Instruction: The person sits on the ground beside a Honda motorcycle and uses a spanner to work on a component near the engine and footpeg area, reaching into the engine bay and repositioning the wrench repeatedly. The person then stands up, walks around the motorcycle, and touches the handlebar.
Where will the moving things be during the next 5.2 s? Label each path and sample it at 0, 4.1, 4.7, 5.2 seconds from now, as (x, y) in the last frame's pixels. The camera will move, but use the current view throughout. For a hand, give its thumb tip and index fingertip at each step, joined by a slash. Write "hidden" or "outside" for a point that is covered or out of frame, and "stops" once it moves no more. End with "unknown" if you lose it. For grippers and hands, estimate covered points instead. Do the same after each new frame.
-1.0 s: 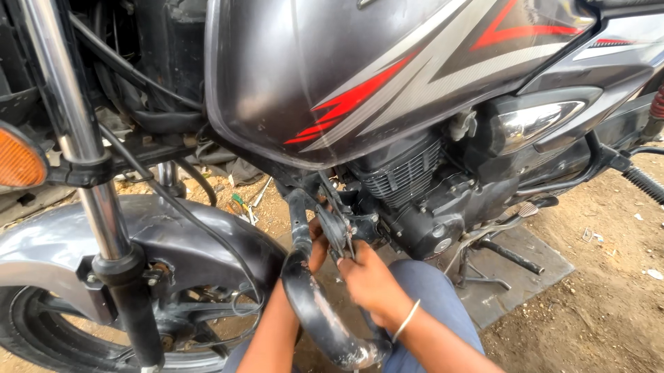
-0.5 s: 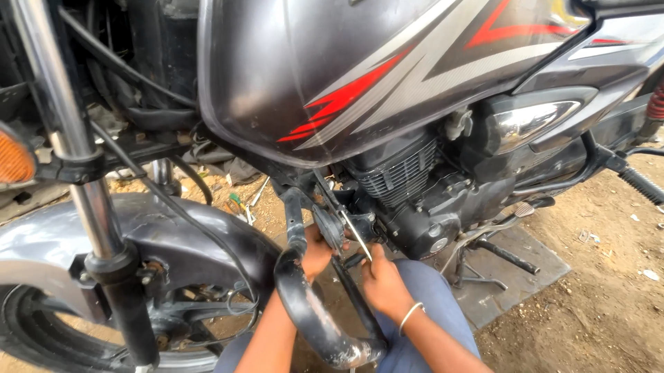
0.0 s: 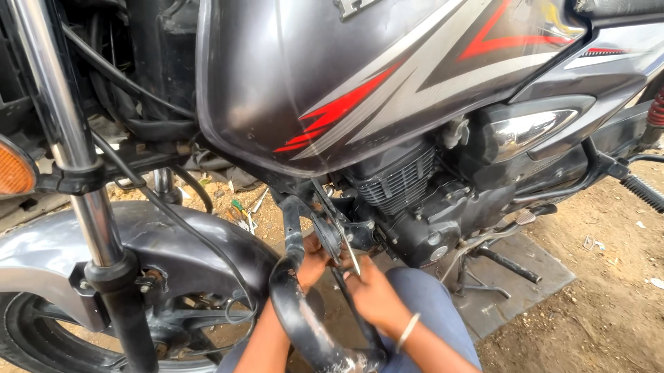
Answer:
right hand: (348, 270)/(345, 256) (340, 174)/(351, 172) (342, 172)/(349, 168) (340, 171)/(354, 165)

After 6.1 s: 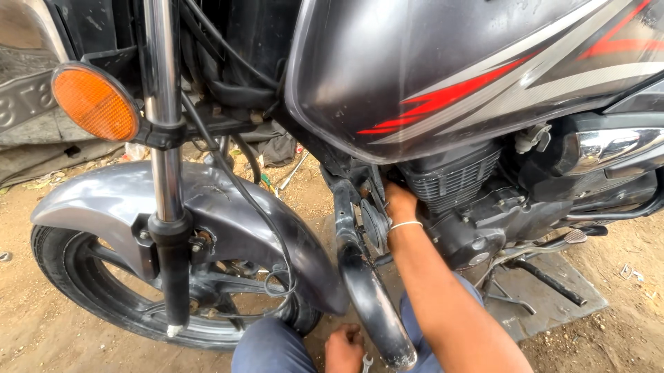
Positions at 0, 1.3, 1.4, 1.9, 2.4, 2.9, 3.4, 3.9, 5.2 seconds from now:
right hand: (377, 173)/(380, 177) (372, 183)/(368, 181) (370, 181)/(367, 179) (376, 172)/(372, 173) (375, 181)/(372, 180) (378, 173)/(382, 178) (373, 167)/(369, 169) stops

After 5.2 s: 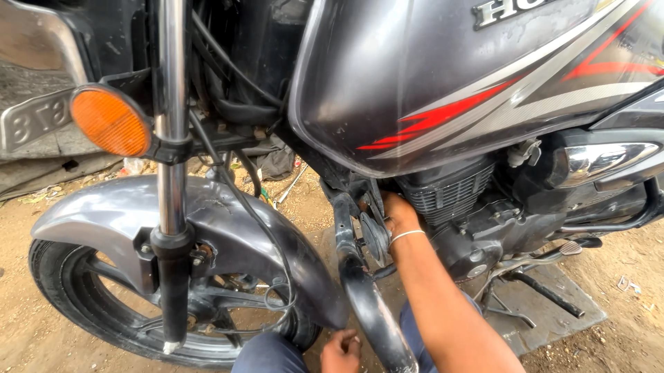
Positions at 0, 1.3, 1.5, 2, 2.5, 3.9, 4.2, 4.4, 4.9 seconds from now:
left hand: (353, 342)/(352, 333) (357, 341)/(355, 331) (357, 340)/(356, 329) (357, 334)/(355, 325) (354, 327)/(354, 318) unknown
right hand: (372, 189)/(367, 188) (370, 194)/(367, 194) (372, 194)/(367, 197) (378, 193)/(370, 197) (395, 262)/(399, 259) (408, 352)/(401, 351) (400, 363)/(400, 362) (391, 343)/(395, 338) (387, 287)/(392, 266)

